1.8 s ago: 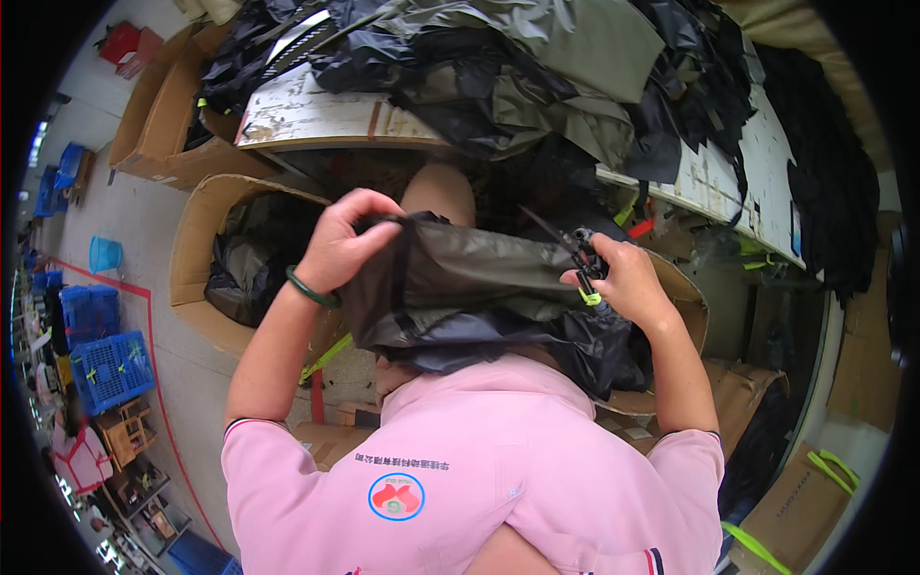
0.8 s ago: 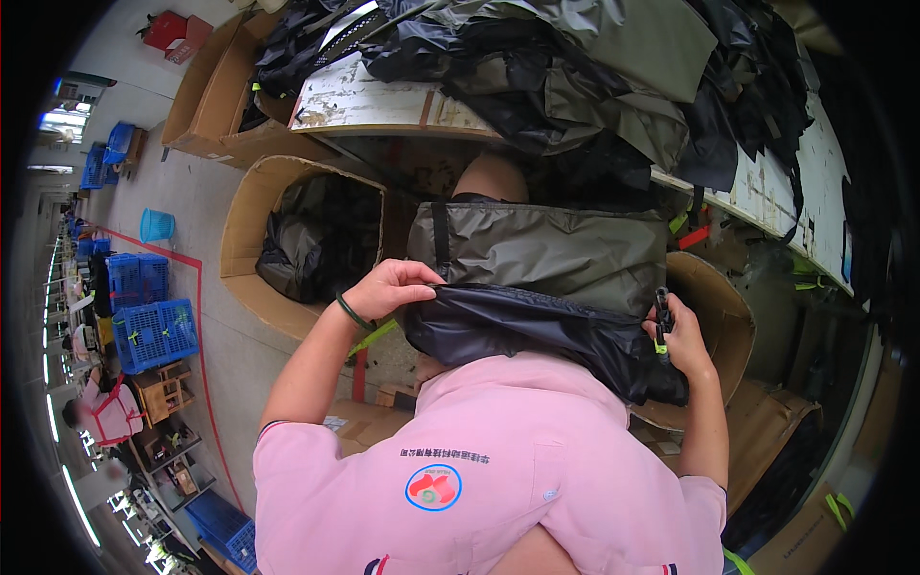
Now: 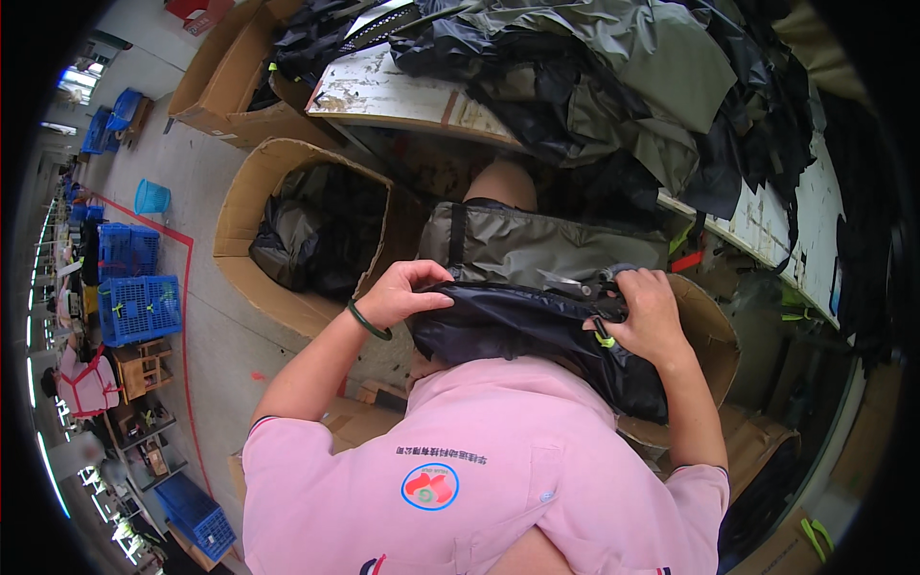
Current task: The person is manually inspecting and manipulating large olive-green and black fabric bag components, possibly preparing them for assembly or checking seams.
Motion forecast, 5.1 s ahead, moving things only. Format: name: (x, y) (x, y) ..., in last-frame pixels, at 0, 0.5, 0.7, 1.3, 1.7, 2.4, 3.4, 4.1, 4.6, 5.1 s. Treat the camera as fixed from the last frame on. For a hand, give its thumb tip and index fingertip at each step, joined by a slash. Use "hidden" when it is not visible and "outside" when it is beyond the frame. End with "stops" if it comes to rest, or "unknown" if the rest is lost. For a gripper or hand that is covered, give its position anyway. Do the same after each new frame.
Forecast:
black-handled scissors with neon tag: (604, 305) (514, 287) (514, 287) (657, 293) (656, 343) (652, 345) (723, 233) (828, 317) (736, 403) (668, 320)
olive and black fabric bag piece: (535, 287) (536, 288) (536, 288) (541, 293) (548, 272) (553, 274) (477, 264) (313, 229) stops
olive and black fabric bag piece: (661, 60) (661, 60) (661, 60) (661, 60) (661, 60) (661, 60) (661, 60) (677, 111) (622, 300) (566, 321)
left hand: (449, 304)/(453, 288) (460, 309)/(465, 293) (456, 312)/(463, 294) (451, 295)/(455, 266) (606, 333)/(608, 321) (602, 341)/(606, 332) (374, 273)/(392, 265) (452, 85)/(470, 26) (469, 368)/(477, 332) (499, 279)/(508, 259)
right hand: (592, 325)/(620, 294) (529, 319)/(550, 279) (528, 317)/(548, 278) (635, 323)/(662, 311) (650, 372)/(677, 358) (654, 371)/(679, 352) (690, 233)/(715, 232) (751, 310)/(785, 295) (712, 414)/(725, 409) (655, 331)/(675, 310)

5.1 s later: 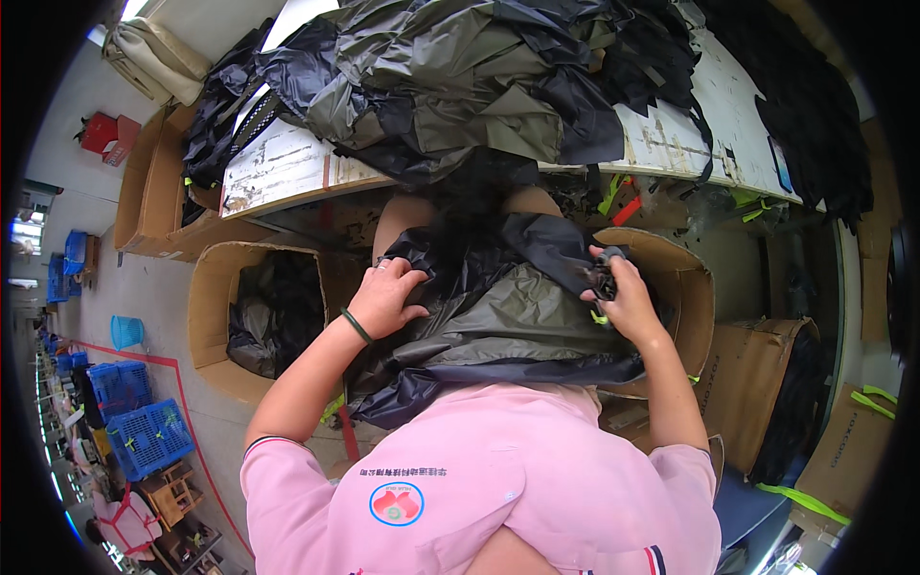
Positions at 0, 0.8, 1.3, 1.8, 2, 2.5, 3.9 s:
black-handled scissors with neon tag: (599, 275) (559, 246) (579, 243) (447, 269) (439, 267) (441, 272) (568, 245)
olive and black fabric bag piece: (496, 316) (482, 301) (483, 314) (442, 332) (438, 329) (438, 331) (486, 307)
left hand: (423, 303)/(423, 282) (361, 284)/(366, 270) (371, 307)/(367, 288) (377, 299)/(378, 287) (380, 297)/(382, 285) (384, 300)/(387, 287) (451, 263)/(448, 249)
right hand: (592, 291)/(603, 263) (570, 253)/(576, 239) (575, 271)/(589, 253) (470, 299)/(476, 250) (460, 296)/(466, 248) (464, 302)/(476, 261) (564, 266)/(577, 250)

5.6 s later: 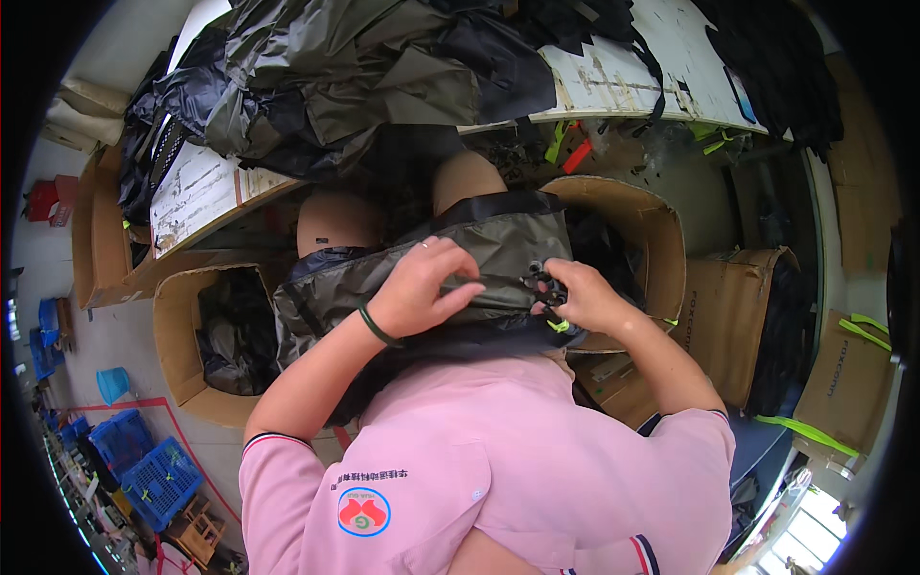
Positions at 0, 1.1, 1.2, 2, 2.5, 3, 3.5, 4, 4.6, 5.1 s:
black-handled scissors with neon tag: (538, 285) (557, 310) (557, 310) (548, 308) (565, 290) (559, 284) (537, 209) outside (687, 221) (585, 243)
olive and black fabric bag piece: (438, 287) (440, 280) (441, 280) (406, 306) (383, 305) (400, 300) (316, 325) (214, 352) stops
olive and black fabric bag piece: hidden hidden hidden hidden hidden hidden (289, 38) (289, 38) (397, 212) (420, 296)
left hand: (475, 296)/(471, 279) (495, 321)/(497, 321) (495, 321)/(498, 321) (302, 354)/(289, 344) (263, 335)/(287, 313) (301, 352)/(329, 337) (189, 383)/(193, 377) (205, 283)/(205, 275) (200, 82)/(204, 72) (337, 442)/(323, 435)
right hand: (538, 311)/(550, 289) (570, 338)/(592, 307) (571, 337)/(592, 308) (544, 336)/(557, 305) (567, 306)/(567, 290) (563, 298)/(567, 283) (542, 239)/(551, 214) outside (658, 247)/(671, 232) (597, 264)/(596, 249)

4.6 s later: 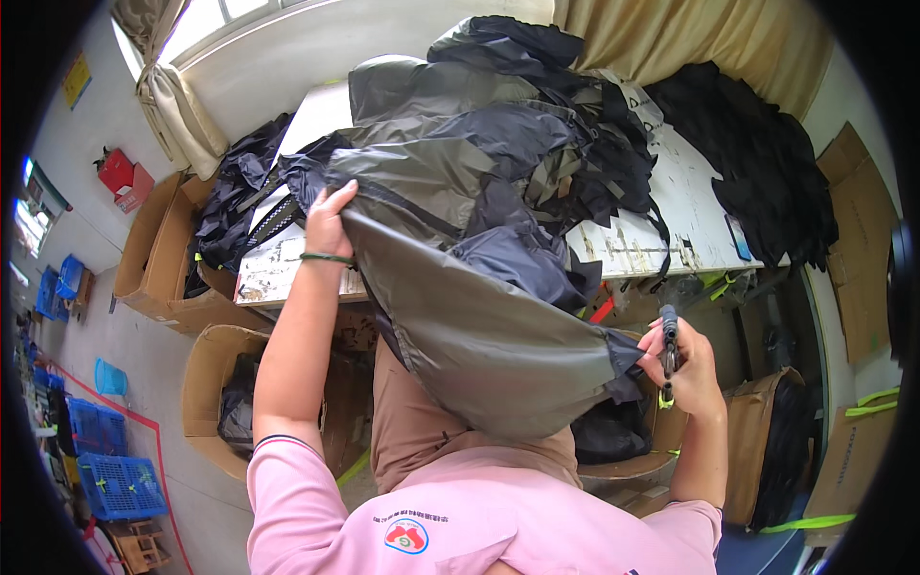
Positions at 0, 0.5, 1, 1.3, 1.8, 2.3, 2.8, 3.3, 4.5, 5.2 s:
black-handled scissors with neon tag: (668, 345) (601, 376) (599, 300) (565, 308) (589, 330) (601, 354) (646, 405) (554, 349) (461, 367) (465, 373)
olive and black fabric bag piece: (482, 331) (470, 403) (477, 407) (477, 407) (461, 314) (454, 331) (505, 389) (470, 398) (462, 425) (464, 428)
olive and black fabric bag piece: (525, 259) (525, 259) (532, 302) (518, 303) (440, 100) (430, 156) (415, 203) stops
left hand: (352, 183)/(353, 176) (357, 512)/(342, 504) (465, 339)/(452, 309) (526, 356)/(506, 321) (419, 95)/(421, 99) (409, 145)/(409, 183) (447, 372)/(450, 348) (395, 382)/(387, 372) (418, 398)/(413, 382) (424, 400)/(422, 386)
right hand: (650, 366)/(657, 352) (609, 392)/(609, 380) (576, 313)/(598, 310) (541, 325)/(555, 319) (558, 345)/(578, 312) (568, 374)/(585, 365) (633, 420)/(646, 412) (556, 364)/(557, 349) (483, 393)/(489, 351) (486, 397)/(500, 363)

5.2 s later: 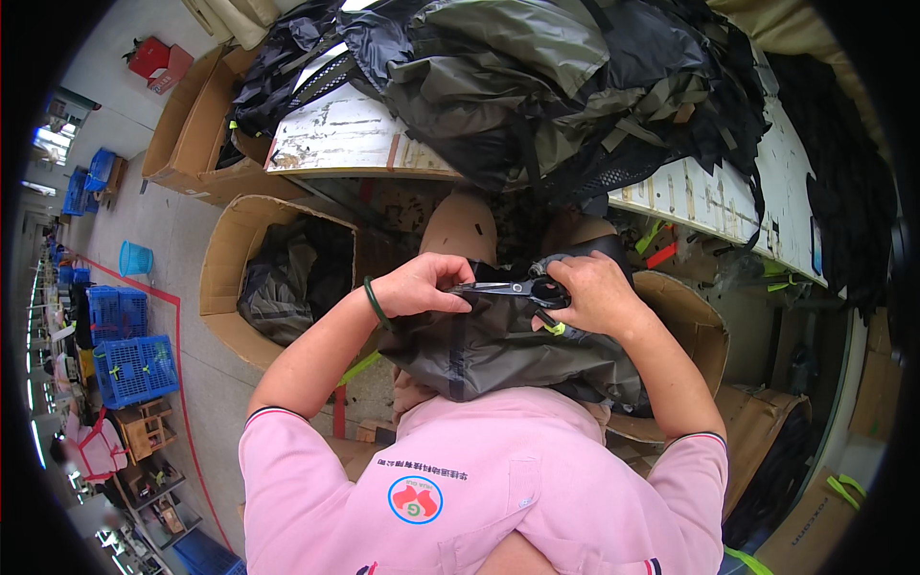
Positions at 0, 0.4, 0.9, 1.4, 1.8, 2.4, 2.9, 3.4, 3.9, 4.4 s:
black-handled scissors with neon tag: (523, 289) (522, 291) (534, 288) (529, 290) (533, 293) (648, 347) (629, 372) (639, 360) (521, 325) (535, 310)
olive and black fabric bag piece: (503, 348) (505, 348) (506, 346) (507, 346) (507, 348) (517, 311) (504, 311) (509, 316) (497, 306) (491, 303)
left hand: (470, 313)/(470, 296) (469, 313)/(470, 297) (468, 311)/(463, 296) (471, 314)/(467, 297) (470, 315)/(478, 288) (456, 339)/(452, 308) (410, 361)/(424, 351) (424, 347)/(436, 338) (446, 340)/(461, 330) (432, 336)/(447, 328)
right hand: (541, 324)/(566, 287) (539, 325)/(563, 285) (547, 327)/(574, 288) (548, 321)/(570, 283) (544, 335)/(572, 296) (629, 363)/(646, 352) (622, 383)/(631, 371) (623, 376)/(643, 358) (536, 357)/(559, 312) (542, 346)/(569, 311)

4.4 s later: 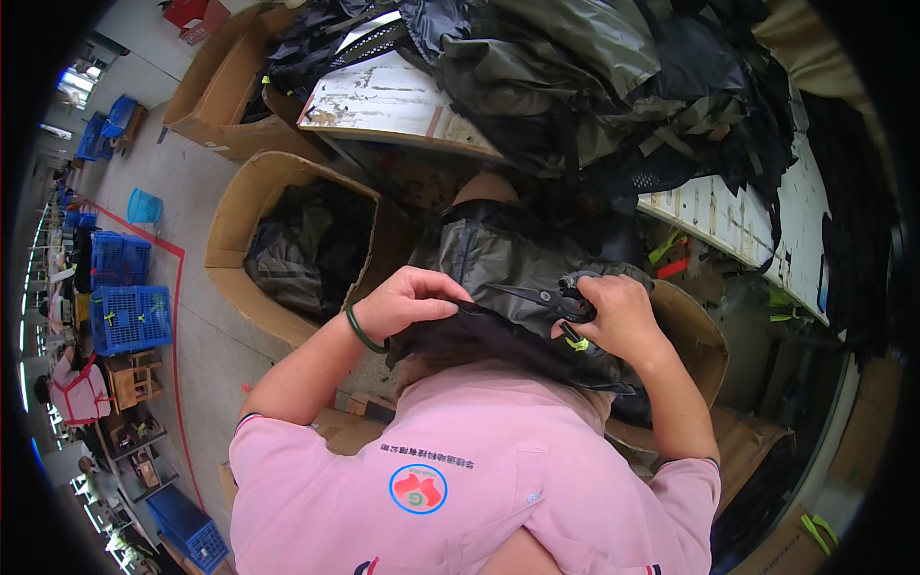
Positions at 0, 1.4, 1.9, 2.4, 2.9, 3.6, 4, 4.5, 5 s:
black-handled scissors with neon tag: (553, 299) (638, 408) (636, 271) (664, 302) (655, 269) (651, 314) (650, 327) (648, 331) (673, 332)
olive and black fabric bag piece: (510, 287) (310, 250) stops
olive and black fabric bag piece: (549, 69) (600, 318) (544, 315) (546, 307) (536, 308) (538, 320) (538, 320) (538, 323) (537, 308)
left hand: (451, 311)/(466, 305) (539, 278)/(536, 269) (449, 274)/(453, 271) (444, 238)/(444, 226) (438, 255)/(433, 239) (597, 320)/(600, 313) (598, 328)/(601, 321) (599, 328)/(602, 323) (480, 220)/(484, 203)
right hand: (557, 336)/(586, 304) (618, 424)/(636, 409) (623, 288)/(638, 279) (648, 313)/(663, 305) (654, 277)/(667, 268) (644, 344)/(675, 321) (653, 360)/(681, 333) (655, 361)/(681, 337) (654, 351)/(680, 340)

